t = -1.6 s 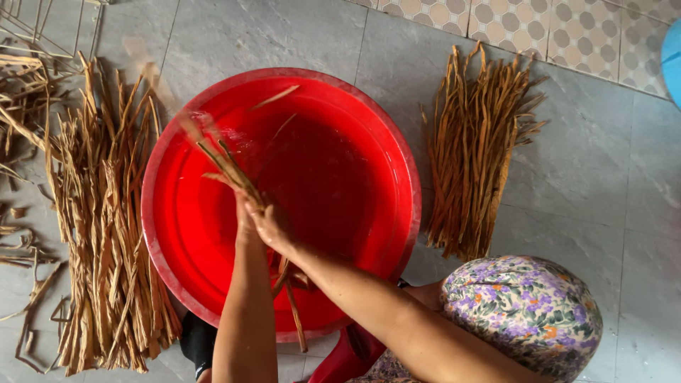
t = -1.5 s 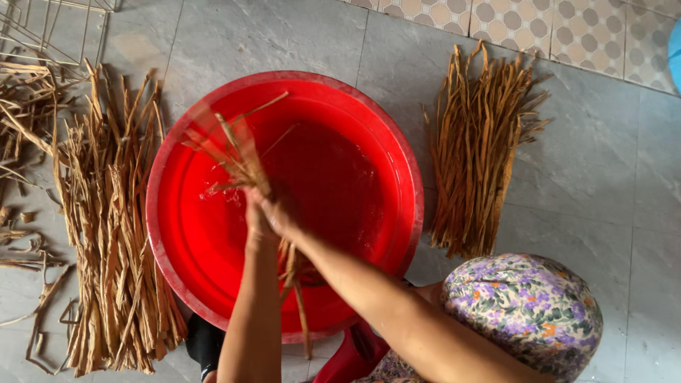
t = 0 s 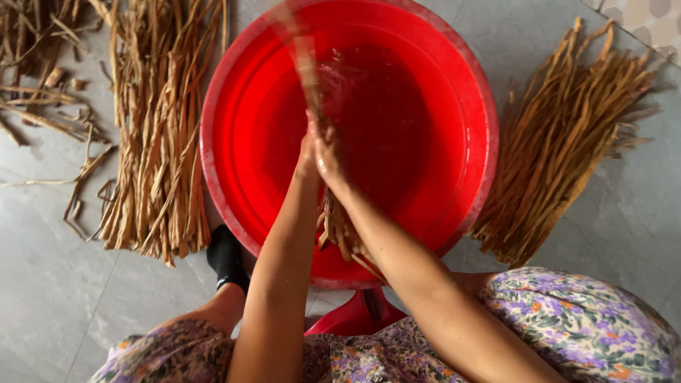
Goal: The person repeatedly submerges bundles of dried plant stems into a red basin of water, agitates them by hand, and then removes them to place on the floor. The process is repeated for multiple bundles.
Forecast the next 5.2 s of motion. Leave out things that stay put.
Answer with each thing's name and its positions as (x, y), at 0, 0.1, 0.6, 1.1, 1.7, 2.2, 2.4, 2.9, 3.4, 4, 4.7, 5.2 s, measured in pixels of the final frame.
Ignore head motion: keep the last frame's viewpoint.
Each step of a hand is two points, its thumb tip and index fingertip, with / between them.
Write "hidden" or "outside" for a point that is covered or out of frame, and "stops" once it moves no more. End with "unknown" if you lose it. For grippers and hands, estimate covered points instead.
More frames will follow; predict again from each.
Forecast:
bundle of dried plant stems: (319, 133) (317, 137) (345, 157) (357, 181) (298, 130) (293, 125) (330, 116) (333, 119) (313, 131) (336, 134) (334, 138) (315, 121)
left hand: (309, 109)/(335, 109) (309, 110)/(336, 109) (333, 124)/(353, 130) (376, 169)/(369, 164) (294, 53)/(286, 45) (286, 146)/(289, 116) (322, 127)/(349, 126) (329, 128)/(335, 128) (320, 154)/(313, 128) (354, 161)/(351, 155) (361, 188)/(351, 182) (341, 160)/(341, 170)
right hand: (310, 112)/(332, 98) (314, 111)/(327, 93) (333, 119)/(342, 108) (342, 127)/(343, 128) (415, 90)/(392, 95) (282, 142)/(293, 120) (328, 114)/(336, 106) (362, 109)/(360, 101) (314, 155)/(321, 146) (347, 173)/(348, 161) (349, 204)/(343, 195) (357, 161)/(360, 162)

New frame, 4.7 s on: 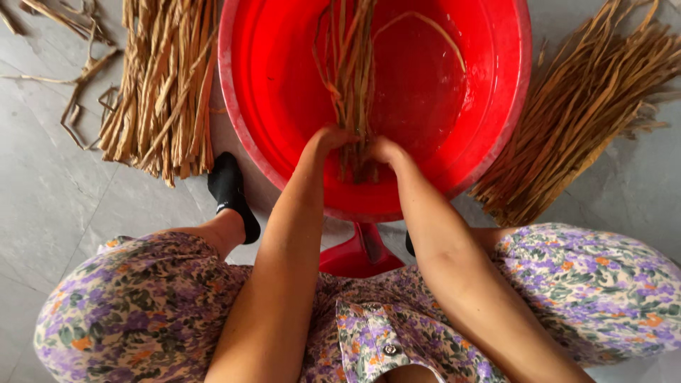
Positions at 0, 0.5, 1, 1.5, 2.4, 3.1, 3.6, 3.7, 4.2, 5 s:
bundle of dried plant stems: (351, 80) (335, 57) (358, 44) (378, 21) (361, 4) (381, 51) (371, 64) (360, 60) (384, 73) (357, 60)
left hand: (372, 137)/(362, 131) (356, 103)/(354, 117) (390, 117)/(382, 116) (386, 106)/(378, 127) (349, 67)/(381, 71) (368, 109)/(371, 109) (378, 124)/(375, 126) (367, 112)/(364, 116) (393, 162)/(377, 145) (347, 54)/(376, 78)
right hand: (357, 152)/(352, 143) (372, 106)/(374, 111) (339, 142)/(339, 128) (347, 94)/(341, 95) (357, 62)/(354, 58) (376, 87)/(364, 93) (342, 143)/(339, 138) (336, 138)/(329, 129) (366, 100)/(370, 97) (354, 66)/(355, 76)

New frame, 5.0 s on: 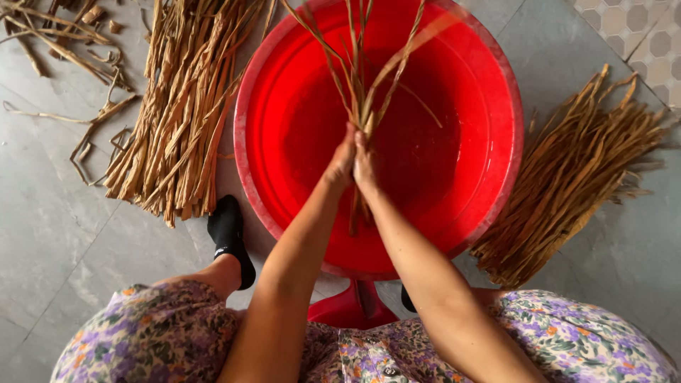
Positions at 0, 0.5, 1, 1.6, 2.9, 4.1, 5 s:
bundle of dried plant stems: (362, 117) (372, 128) (413, 157) (345, 124) (357, 131) (375, 129) (530, 88)
left hand: (352, 112)/(379, 134) (389, 148)/(384, 147) (403, 197)/(407, 190) (367, 148)/(355, 121) (366, 191)/(350, 185) (388, 158)/(373, 151) (297, 100)/(309, 101)
right hand: (359, 123)/(359, 129) (407, 122)/(399, 129) (400, 133)/(396, 131) (347, 191)/(348, 182) (355, 196)/(351, 190) (357, 193)/(360, 188) (598, 176)/(609, 148)

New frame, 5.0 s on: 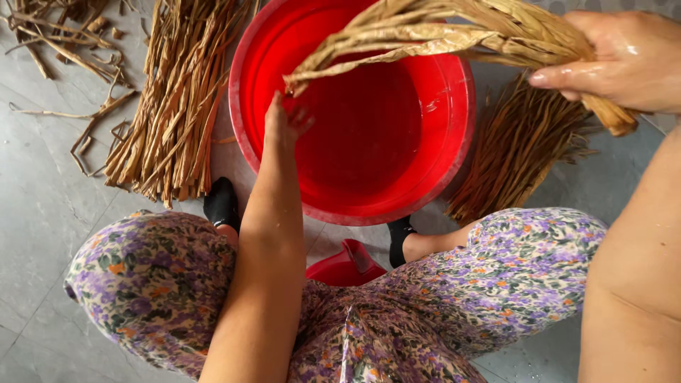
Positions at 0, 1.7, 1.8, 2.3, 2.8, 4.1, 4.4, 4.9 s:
bundle of dried plant stems: (468, 32) (540, 158) (527, 169) (529, 121) hidden hidden hidden hidden
bundle of dried plant stems: hidden hidden hidden hidden hidden (182, 98) (178, 85) (151, 82)
left hand: (282, 82)/(292, 87) (286, 111)/(287, 109) (284, 111)/(284, 110) (300, 86)/(297, 82) (161, 82)/(145, 88) (195, 121)/(204, 122) (195, 111)/(197, 109) (159, 93)/(168, 83)
right hand: (527, 82)/(533, 64) (505, 180)/(531, 171) (485, 193)/(507, 187) (527, 166)/(543, 161) (454, 69)/(442, 46) (323, 159)/(318, 152) stops

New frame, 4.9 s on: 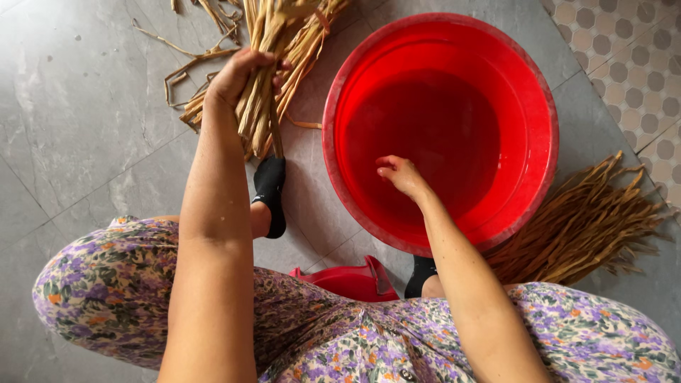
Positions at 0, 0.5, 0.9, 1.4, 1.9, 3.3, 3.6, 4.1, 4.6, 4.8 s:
bundle of dried plant stems: (268, 48) (295, 42) (471, 54) (414, 115) (409, 119) (428, 132) (428, 134) (436, 130) (430, 107) (404, 103)
left hand: (271, 60)/(280, 54) (304, 4)/outside (467, 78)/(481, 45) (414, 140)/(396, 137) (407, 143)/(417, 153) (424, 165)/(417, 169) (417, 185)/(419, 173) (412, 135)/(423, 147) (406, 119)/(427, 136) (399, 115)/(415, 128)
right hand: (381, 171)/(378, 162) (380, 170)/(377, 161) (400, 159)/(394, 152) (452, 175)/(452, 178) (411, 162)/(401, 172) (426, 161)/(422, 163) (429, 142)/(429, 146) (415, 137)/(424, 139) (413, 129)/(420, 128) (397, 128)/(403, 126)

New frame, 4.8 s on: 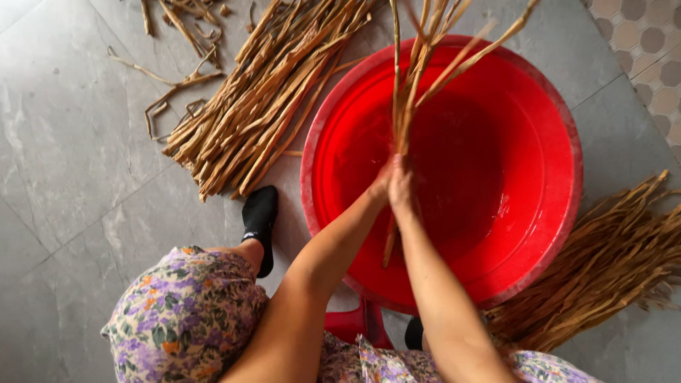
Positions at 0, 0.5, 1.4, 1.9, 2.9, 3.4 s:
bundle of dried plant stems: (404, 122) (413, 141) (384, 150) (397, 162) (384, 214) (379, 215)
left hand: (398, 138)/(418, 148) (419, 171)/(412, 170) (386, 134)/(411, 141) (410, 150)/(419, 152) (401, 129)/(425, 148) (383, 151)/(394, 132)
right hand: (395, 153)/(405, 145) (460, 165)/(444, 168) (381, 147)/(379, 151) (399, 147)/(410, 151) (392, 150)/(406, 144) (390, 153)/(396, 146)

